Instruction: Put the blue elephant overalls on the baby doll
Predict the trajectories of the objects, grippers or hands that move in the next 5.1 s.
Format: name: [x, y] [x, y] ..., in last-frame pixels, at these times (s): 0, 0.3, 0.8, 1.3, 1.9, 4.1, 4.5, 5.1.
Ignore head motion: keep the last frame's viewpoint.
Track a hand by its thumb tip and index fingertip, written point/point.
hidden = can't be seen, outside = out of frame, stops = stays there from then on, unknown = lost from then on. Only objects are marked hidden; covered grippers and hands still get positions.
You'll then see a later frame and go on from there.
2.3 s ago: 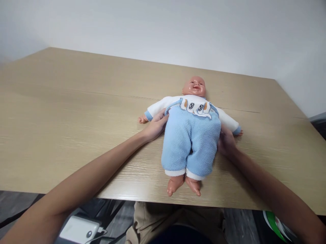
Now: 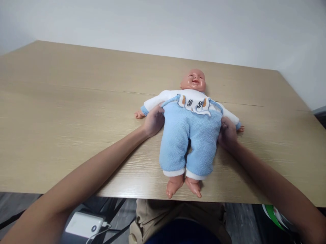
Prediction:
left hand: [167, 106]/[166, 110] [167, 102]/[165, 109] [166, 102]/[165, 103] stops
right hand: [216, 117]/[218, 122] [219, 116]/[212, 113] [210, 81]/[210, 97] [162, 102]/[159, 103] [178, 92]/[167, 85] [181, 94]/[191, 96] stops

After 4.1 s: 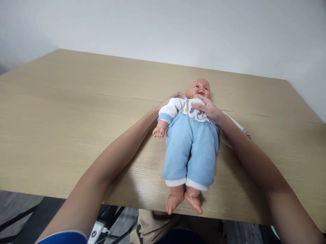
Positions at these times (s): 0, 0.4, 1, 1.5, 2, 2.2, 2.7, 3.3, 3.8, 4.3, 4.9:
right hand: [189, 104]/[198, 105] [189, 104]/[199, 104] [189, 104]/[199, 104] [189, 104]/[199, 104] [192, 111]/[203, 109] [195, 113]/[206, 113] [194, 113]/[204, 113] [196, 113]/[204, 113] [222, 127]/[224, 114] [235, 136]/[238, 128] [211, 117]/[218, 107]

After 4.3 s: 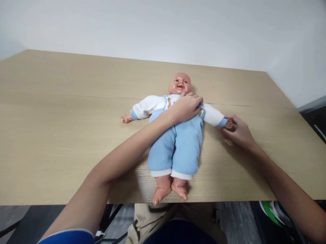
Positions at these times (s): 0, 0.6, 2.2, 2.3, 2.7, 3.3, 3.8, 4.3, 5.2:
left hand: [201, 108]/[201, 106] [201, 111]/[203, 109] [190, 97]/[191, 96] [190, 97]/[191, 96] [188, 97]/[191, 93] [191, 100]/[192, 99] [191, 101]/[192, 100] [193, 101]/[192, 99] [203, 115]/[197, 115]
right hand: [219, 127]/[222, 119] [194, 110]/[200, 101] unknown

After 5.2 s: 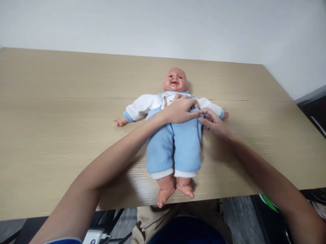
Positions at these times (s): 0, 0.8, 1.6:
left hand: [202, 112]/[195, 112] [199, 106]/[199, 103] [198, 113]/[200, 101]
right hand: [196, 118]/[200, 116] [211, 118]/[214, 109] [201, 123]/[210, 106]

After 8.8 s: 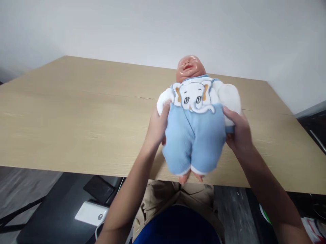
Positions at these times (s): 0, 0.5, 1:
baby doll in white top: [194, 112] [183, 170] [171, 230]
blue elephant overalls: [194, 127] [197, 172] [200, 214]

